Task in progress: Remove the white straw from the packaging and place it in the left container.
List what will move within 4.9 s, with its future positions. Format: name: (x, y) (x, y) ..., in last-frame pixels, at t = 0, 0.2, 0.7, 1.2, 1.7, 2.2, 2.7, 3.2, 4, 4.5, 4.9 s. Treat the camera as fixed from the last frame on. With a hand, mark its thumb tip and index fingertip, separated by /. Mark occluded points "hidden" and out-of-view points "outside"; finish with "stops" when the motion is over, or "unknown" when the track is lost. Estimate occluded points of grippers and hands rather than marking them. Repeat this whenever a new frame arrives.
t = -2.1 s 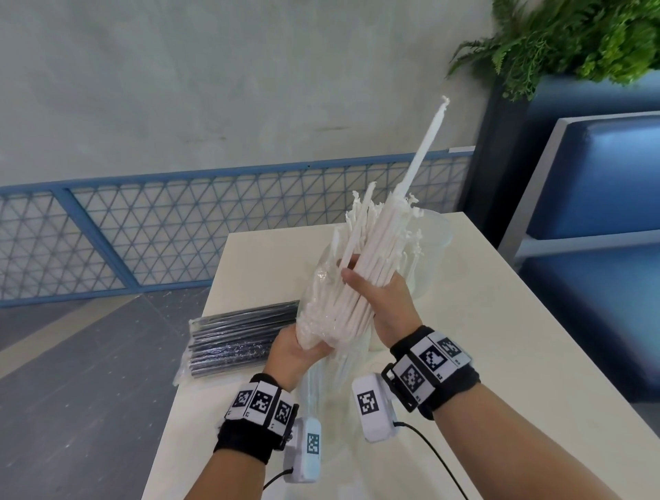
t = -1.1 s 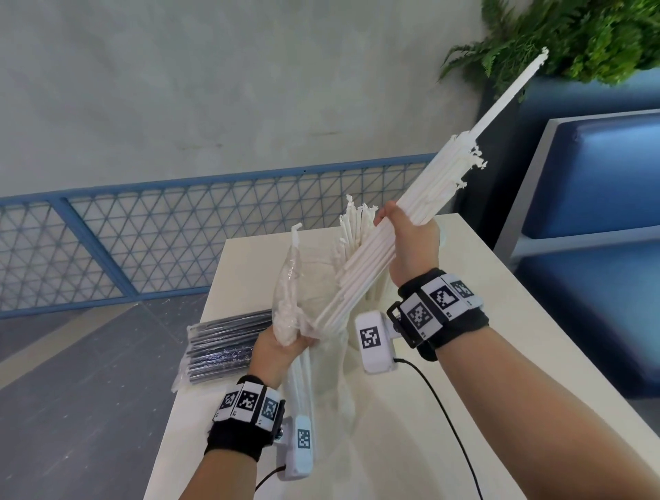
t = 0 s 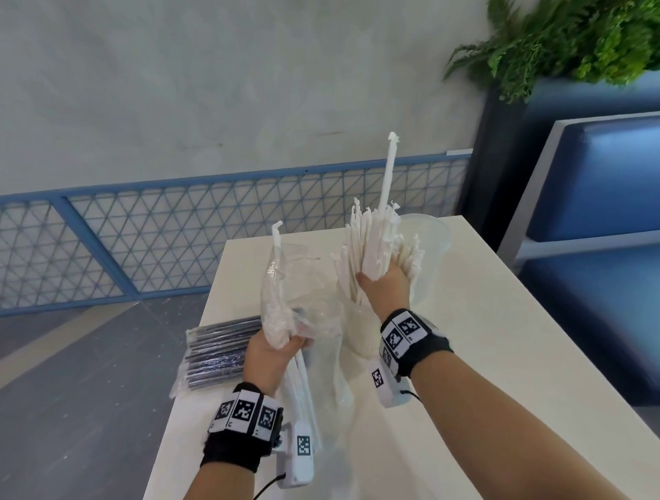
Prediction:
thin bunch of white wrapped straws: (290, 361) (291, 359) (298, 364) (292, 367) (268, 372) (258, 365) (261, 365) (271, 371) (289, 372) (309, 375) (312, 380)
clear plastic bag: (309, 338) (310, 336) (315, 338) (309, 341) (284, 343) (274, 338) (275, 337) (285, 344) (304, 340) (320, 344) (320, 348)
left hand: (306, 335)/(302, 328) (312, 336)/(303, 323) (314, 336)/(308, 318) (307, 339)/(304, 327) (283, 333)/(275, 329) (271, 333)/(273, 330) (273, 331)/(276, 327) (287, 330)/(280, 332) (305, 337)/(299, 323) (339, 385)/(308, 299) (350, 396)/(305, 292)
right hand: (359, 270)/(371, 261) (360, 247)/(388, 233) (369, 248)/(394, 222) (337, 249)/(332, 231) (327, 306)/(321, 302) (322, 342)/(316, 328) (324, 341)/(334, 335) (356, 284)/(368, 292) (354, 285)/(363, 257) (298, 352)/(301, 326) (296, 362)/(295, 342)

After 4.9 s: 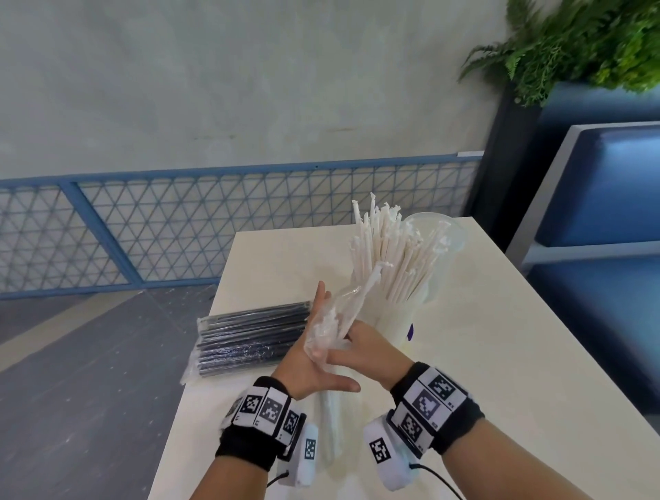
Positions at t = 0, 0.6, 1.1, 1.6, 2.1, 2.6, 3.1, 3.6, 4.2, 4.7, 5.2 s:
thin bunch of white wrapped straws: (328, 371) (340, 346) (333, 349) (340, 348) (349, 334) (360, 313) (406, 234) (394, 220) (376, 263) hidden hidden
clear plastic bag: (336, 340) (340, 336) (331, 342) (328, 338) (328, 343) (331, 346) (329, 344) (302, 335) (310, 324) (296, 334) (354, 380)
left hand: (366, 388)/(324, 284) (325, 297)/(331, 308) (312, 304)/(317, 311) (303, 300)/(307, 309) (303, 329)/(300, 343) (368, 372)/(356, 347) (347, 359)/(325, 371) (333, 343)/(323, 369) (340, 332)/(333, 352) (314, 326)/(320, 323) (324, 355)/(260, 336)
right hand: (312, 354)/(310, 334) (326, 322)/(341, 305) (317, 335)/(323, 318) (320, 341)/(322, 332) (344, 298)/(340, 314) (353, 279)/(351, 286) (397, 203)/(389, 231) (381, 199)/(383, 197) (362, 261)/(370, 258) (368, 339)/(390, 295) (416, 381)/(412, 373)

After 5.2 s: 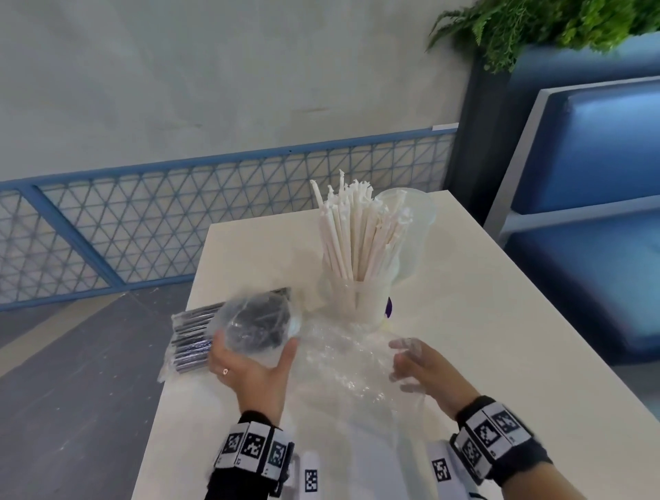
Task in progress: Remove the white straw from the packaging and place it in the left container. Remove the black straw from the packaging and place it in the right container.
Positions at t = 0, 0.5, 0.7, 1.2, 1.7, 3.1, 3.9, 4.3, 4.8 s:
clear plastic bag: (328, 361) (359, 378) (371, 382) (422, 386) (447, 365) (419, 343) stops
left hand: (296, 339)/(230, 326) (270, 346)/(282, 371) (308, 348)/(319, 358) (399, 392)/(382, 331) (421, 401)/(413, 352) (363, 277)/(351, 246) (377, 235)/(351, 183) (382, 252)/(360, 195) (381, 213)/(360, 197)
right hand: (391, 356)/(387, 348) (432, 342)/(436, 323) (420, 333)/(436, 293) (432, 385)/(444, 343) (466, 355)/(473, 321) (361, 271)/(382, 200) (355, 224)/(369, 166) (358, 223)/(352, 208) (360, 224)/(353, 204)

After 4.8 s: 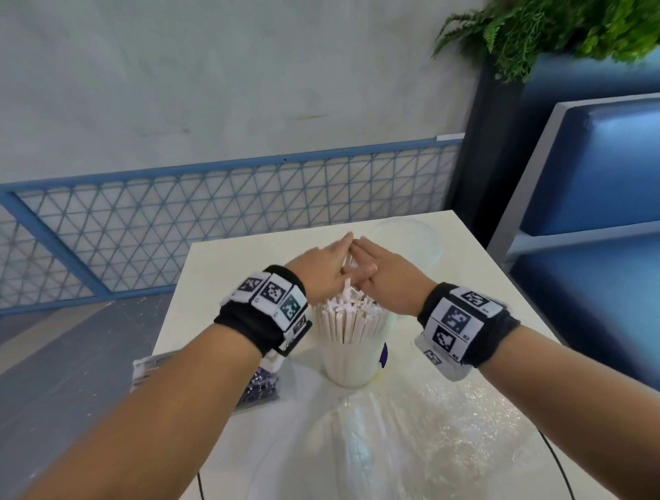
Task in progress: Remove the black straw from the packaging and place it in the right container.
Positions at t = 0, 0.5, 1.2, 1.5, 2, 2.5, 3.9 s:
clear plastic container: (408, 256) (408, 256) (408, 256) (408, 256) (408, 256) hidden (438, 342)
left hand: (375, 263)/(352, 236) (368, 264)/(336, 229) (374, 291)/(352, 246) (359, 329)/(338, 277) (339, 318)/(293, 244) unknown
right hand: (350, 272)/(344, 244) (346, 306)/(368, 247) (347, 310)/(377, 243) (344, 321)/(358, 266) (374, 272)/(374, 247) unknown

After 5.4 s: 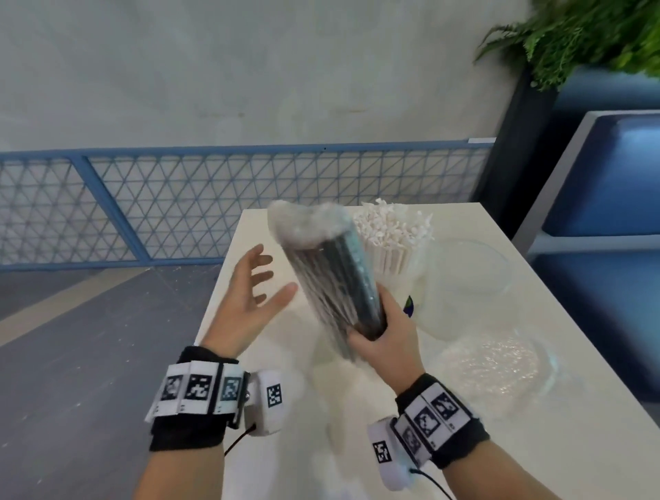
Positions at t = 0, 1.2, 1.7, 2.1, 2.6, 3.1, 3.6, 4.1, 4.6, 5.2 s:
plastic pack of black straws: (330, 278) (472, 301) (433, 289) (419, 299) (383, 314) (368, 317) (366, 323) (373, 320) (379, 318) (379, 318)
bunch of black wrapped straws: hidden hidden hidden hidden hidden hidden hidden (408, 262) (411, 270) (423, 243)
left hand: (300, 282)/(271, 247) (499, 326)/(472, 283) (459, 314)/(435, 276) (430, 335)/(407, 290) (386, 338)/(373, 297) (379, 341)/(364, 295) (390, 334)/(368, 285) (393, 329)/(367, 286) (416, 331)/(386, 271) (410, 313)/(386, 279)
right hand: (347, 329)/(356, 284) (580, 255)/(571, 257) (504, 280)/(549, 234) (519, 217)/(525, 219) (463, 253)/(445, 242) (390, 293)/(376, 260) (391, 280)/(386, 281) (442, 221)/(452, 214) (392, 265)/(396, 265) (400, 248)/(417, 230)

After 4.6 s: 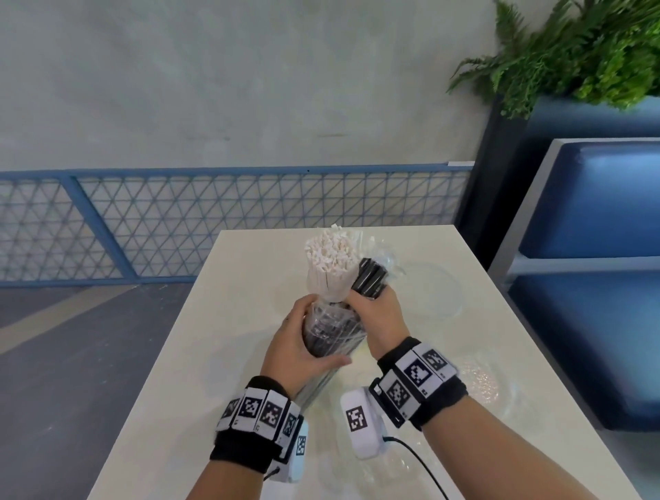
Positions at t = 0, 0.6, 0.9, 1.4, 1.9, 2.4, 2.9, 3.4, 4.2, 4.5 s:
plastic pack of black straws: (326, 345) (328, 344) (328, 344) (318, 343) (319, 345) (321, 344) (310, 342) (306, 347) (313, 349) (315, 349)
bunch of black wrapped straws: (358, 297) (368, 270) (384, 262) (426, 243) (466, 207) (407, 289) (413, 292) stops
left hand: (354, 360)/(328, 298) (351, 341)/(330, 307) (351, 342)/(330, 309) (330, 330)/(313, 301) (338, 328)/(311, 295) (334, 330)/(319, 304) (326, 339)/(299, 295) (325, 337)/(303, 293) (327, 338)/(304, 300) (337, 361)/(311, 302)
right hand: (335, 293)/(341, 292) (339, 277)/(362, 258) (361, 257)/(368, 251) (422, 218)/(433, 222) (441, 196)/(466, 187) (403, 252)/(428, 235) (334, 295)/(343, 284) (332, 293)/(314, 286) (320, 324)/(321, 287) (312, 338)/(328, 310)

